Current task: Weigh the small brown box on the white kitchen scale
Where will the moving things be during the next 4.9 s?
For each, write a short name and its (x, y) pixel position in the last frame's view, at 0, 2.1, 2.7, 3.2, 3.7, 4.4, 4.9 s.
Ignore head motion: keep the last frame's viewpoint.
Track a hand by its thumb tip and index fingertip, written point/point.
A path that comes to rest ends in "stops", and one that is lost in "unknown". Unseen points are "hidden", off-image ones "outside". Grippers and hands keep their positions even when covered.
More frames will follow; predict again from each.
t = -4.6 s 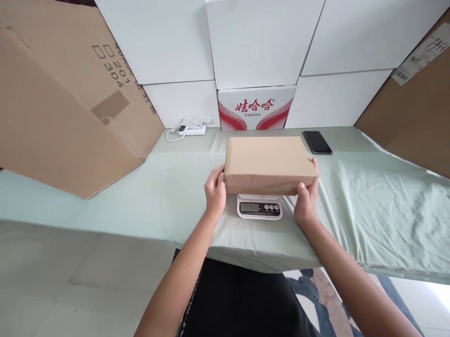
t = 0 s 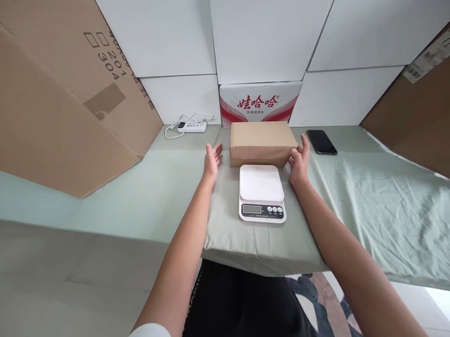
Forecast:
small brown cardboard box: (262, 143) (262, 143) (262, 143) (262, 143) (262, 143) (266, 141) (273, 164)
left hand: (205, 143)/(223, 141) (203, 145)/(196, 160) (199, 143)/(192, 158) (204, 144)/(200, 155) (221, 144)/(226, 140) (226, 155)/(232, 141) (226, 183)/(233, 163)

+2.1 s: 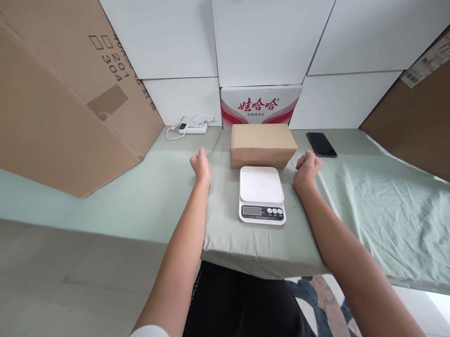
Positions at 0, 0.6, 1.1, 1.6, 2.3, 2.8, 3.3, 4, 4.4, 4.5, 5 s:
small brown cardboard box: (262, 145) (262, 145) (262, 145) (262, 145) (266, 143) (273, 166) (274, 167) (274, 166) (274, 166) (274, 166) (270, 135)
left hand: (203, 146)/(197, 161) (200, 145)/(193, 159) (204, 145)/(201, 156) (222, 145)/(227, 142) (227, 157)/(232, 142) (226, 184)/(233, 164) (227, 184)/(234, 165) (201, 176)/(205, 157) (216, 180)/(223, 162) (222, 183)/(230, 166) (224, 146)/(233, 139)

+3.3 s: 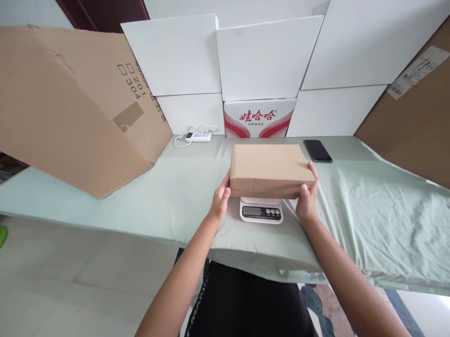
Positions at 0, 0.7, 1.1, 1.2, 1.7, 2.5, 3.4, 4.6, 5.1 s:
small brown cardboard box: (271, 170) (271, 170) (271, 170) (271, 170) (267, 142) (262, 150) (261, 150) (270, 169) (270, 169)
left hand: (228, 185)/(235, 169) (206, 179)/(209, 162) (219, 182)/(225, 167) (225, 184)/(231, 170) (226, 153)/(234, 147) (231, 152)/(237, 150) (227, 153)/(231, 151) (226, 190)/(230, 172) (211, 184)/(214, 167)
right hand: (300, 183)/(306, 163) (312, 183)/(320, 161) (312, 183)/(313, 162) (308, 184)/(309, 163) (291, 151)/(298, 131) (281, 154)/(287, 141) (281, 155)/(286, 145) (297, 187)/(310, 165) (314, 184)/(326, 164)

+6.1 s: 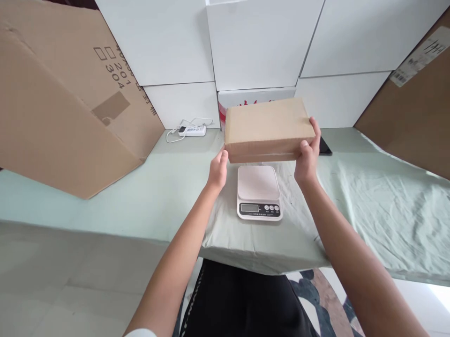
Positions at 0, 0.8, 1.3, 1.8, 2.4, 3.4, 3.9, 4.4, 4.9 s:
small brown cardboard box: (268, 130) (261, 143) (260, 145) (260, 145) (260, 145) (261, 146) (271, 154) (269, 167) (270, 166)
left hand: (225, 150)/(233, 143) (228, 150)/(236, 148) (229, 149)/(236, 148) (216, 148)/(218, 146) (225, 150)/(232, 149) (228, 150)/(234, 148) (224, 181)/(229, 160) (224, 191)/(229, 170) (207, 186)/(208, 167)
right hand: (298, 144)/(306, 120) (283, 150)/(289, 134) (281, 148)/(286, 134) (290, 150)/(295, 135) (279, 154)/(283, 140) (277, 154)/(285, 137) (296, 172)/(312, 146) (298, 185)/(309, 160) (336, 178)/(344, 158)

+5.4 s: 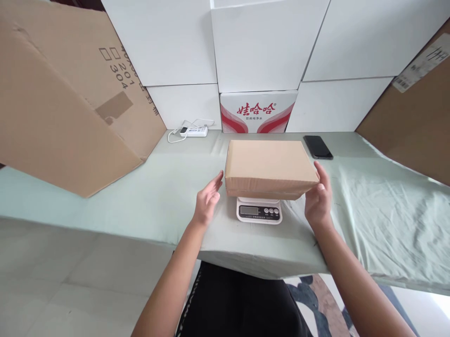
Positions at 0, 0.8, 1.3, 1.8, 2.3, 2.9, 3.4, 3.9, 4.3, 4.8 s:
small brown cardboard box: (270, 168) (277, 156) (261, 142) (260, 145) (260, 145) (268, 141) (273, 166) stops
left hand: (219, 191)/(223, 173) (223, 187)/(226, 165) (238, 155)/(236, 143) (237, 159)/(234, 148) (237, 160)/(235, 150) (238, 166)/(233, 148) (232, 197)/(230, 174) (231, 195)/(228, 177) (213, 184)/(210, 167) (215, 184)/(212, 166)

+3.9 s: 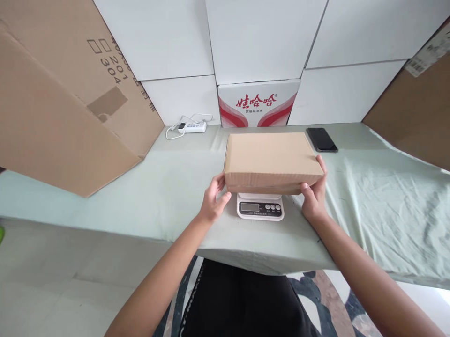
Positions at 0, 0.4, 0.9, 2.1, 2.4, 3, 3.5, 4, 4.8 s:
small brown cardboard box: (271, 163) (272, 163) (272, 163) (272, 163) (274, 162) (262, 135) (262, 140) stops
left hand: (231, 191)/(228, 173) (212, 181)/(209, 163) (214, 180)/(211, 162) (228, 188)/(228, 167) (230, 189)/(231, 167) (234, 154)/(232, 142) stops
right hand: (299, 184)/(314, 157) (328, 175)/(340, 152) (319, 177)/(321, 156) (320, 177)/(316, 155) (309, 182)/(316, 155) (283, 149)/(295, 127) (281, 149)/(292, 131) stops

